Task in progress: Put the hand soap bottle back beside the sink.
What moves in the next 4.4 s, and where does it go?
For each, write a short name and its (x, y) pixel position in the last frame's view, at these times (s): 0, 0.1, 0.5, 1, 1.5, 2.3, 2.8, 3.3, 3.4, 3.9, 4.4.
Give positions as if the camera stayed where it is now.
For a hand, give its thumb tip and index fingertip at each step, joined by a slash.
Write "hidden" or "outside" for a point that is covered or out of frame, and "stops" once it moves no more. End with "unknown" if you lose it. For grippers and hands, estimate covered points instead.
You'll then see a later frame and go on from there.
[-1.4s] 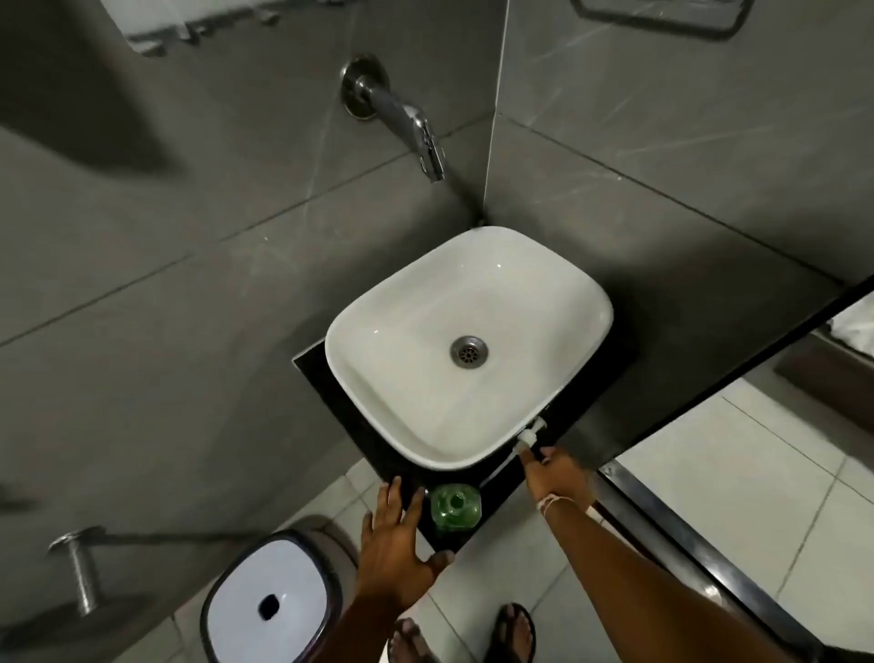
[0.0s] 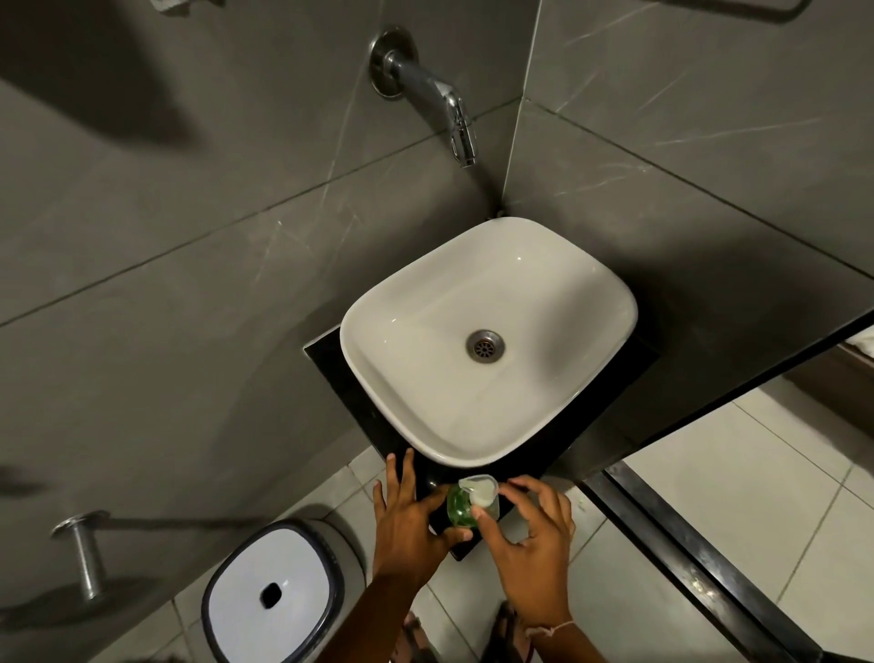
right hand: (476, 509)/(491, 483) (470, 520)/(488, 491) (460, 511)/(478, 488) (445, 504)/(483, 497) (450, 509)/(475, 485) (449, 509)/(469, 483) (458, 507)/(473, 479) (501, 516)/(471, 469) (505, 511)/(456, 474) (460, 508)/(498, 520) (489, 489)/(469, 474)

